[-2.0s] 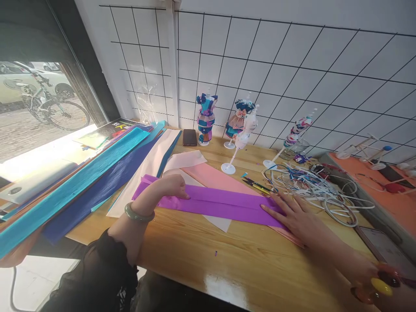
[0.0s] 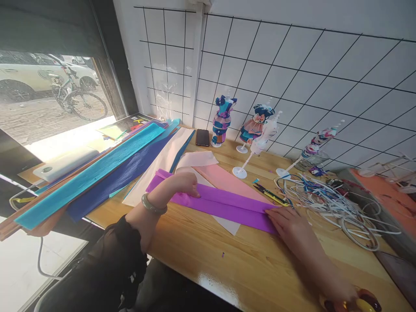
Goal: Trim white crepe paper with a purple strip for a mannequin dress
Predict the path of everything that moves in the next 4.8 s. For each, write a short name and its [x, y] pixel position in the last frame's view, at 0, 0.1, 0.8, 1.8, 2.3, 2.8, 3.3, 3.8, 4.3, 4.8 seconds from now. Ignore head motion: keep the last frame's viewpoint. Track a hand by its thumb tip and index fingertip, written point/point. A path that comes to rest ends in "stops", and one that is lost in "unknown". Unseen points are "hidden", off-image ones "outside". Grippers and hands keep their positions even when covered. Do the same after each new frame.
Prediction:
purple crepe paper strip: [218, 203] [218, 203] [219, 202] [219, 204] [218, 203] [219, 203] [218, 204] [219, 205] [219, 204] [260, 222]
left hand: [201, 198]/[190, 192] [201, 198]/[190, 192] [201, 196]/[190, 192] [211, 204]/[227, 202] [214, 206]/[226, 205] [211, 205]/[221, 206] [211, 204]/[221, 206] [211, 205]/[221, 206] [209, 206]/[221, 206] [224, 213]/[221, 206]
right hand: [274, 218]/[265, 212] [276, 220]/[267, 214] [279, 226]/[266, 216] [268, 223]/[246, 207] [248, 219]/[235, 204] [277, 232]/[263, 214] unknown

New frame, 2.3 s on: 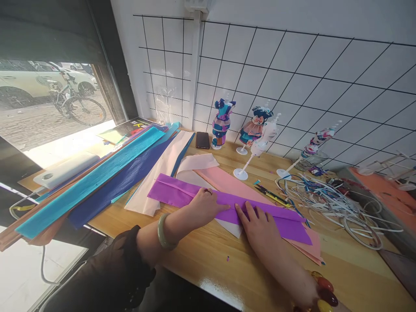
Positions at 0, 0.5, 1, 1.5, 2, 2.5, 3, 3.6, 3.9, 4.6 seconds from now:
purple crepe paper strip: [221, 205] [221, 206] [221, 206] [222, 207] [221, 207] [263, 224] stops
left hand: [217, 209]/[228, 207] [214, 208]/[224, 208] [214, 207]/[224, 209] [214, 208]/[224, 209] [212, 209]/[224, 208] [227, 216]/[224, 208] [226, 211]/[220, 210] [209, 204]/[200, 203] [204, 203]/[195, 200] [201, 204]/[195, 202]
right hand: [251, 220]/[237, 206] [280, 233]/[266, 216] unknown

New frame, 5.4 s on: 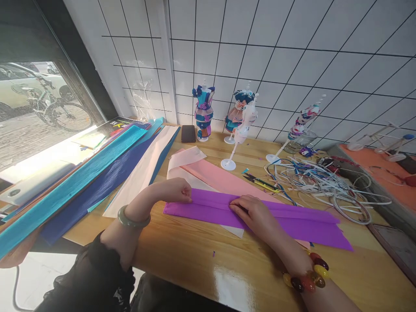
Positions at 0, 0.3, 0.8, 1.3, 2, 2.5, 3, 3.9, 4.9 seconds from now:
left hand: [191, 201]/[184, 202] [192, 201]/[183, 201] [193, 199]/[180, 199] [190, 201]/[178, 197] [178, 200]/[168, 195] [177, 200]/[167, 194] [177, 199]/[168, 191] [188, 202]/[181, 200] [198, 201]/[190, 202]

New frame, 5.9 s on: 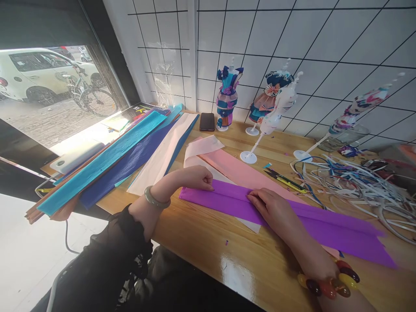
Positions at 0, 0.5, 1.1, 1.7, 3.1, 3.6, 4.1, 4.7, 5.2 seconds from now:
left hand: [213, 190]/[204, 188] [214, 191]/[205, 189] [210, 190]/[200, 188] [206, 186]/[197, 186] [193, 185]/[194, 181] stops

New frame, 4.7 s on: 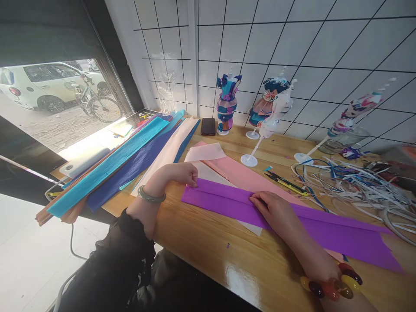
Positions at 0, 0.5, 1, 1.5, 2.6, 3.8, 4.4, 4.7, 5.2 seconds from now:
left hand: [195, 187]/[194, 184] [196, 188]/[194, 184] [196, 188]/[194, 184] [196, 188]/[194, 184] [203, 190]/[198, 190] stops

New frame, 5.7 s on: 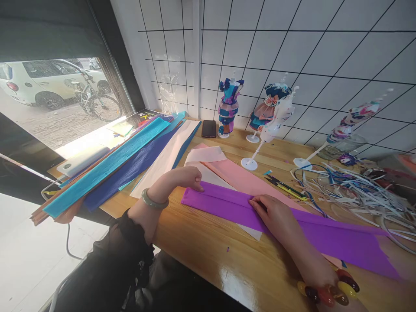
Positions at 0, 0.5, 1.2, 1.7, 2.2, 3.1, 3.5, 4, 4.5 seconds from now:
left hand: [204, 192]/[194, 186] [202, 192]/[193, 187] [201, 193]/[211, 198] [232, 196]/[212, 192] [228, 200]/[227, 197] [226, 196]/[232, 193] [216, 192]/[209, 190] [202, 192]/[203, 189] [196, 190]/[197, 185]
right hand: [252, 202]/[250, 205] [252, 202]/[250, 205] [250, 203]/[250, 205] [251, 203]/[251, 207] [250, 202]/[251, 206] [236, 212]/[233, 205] stops

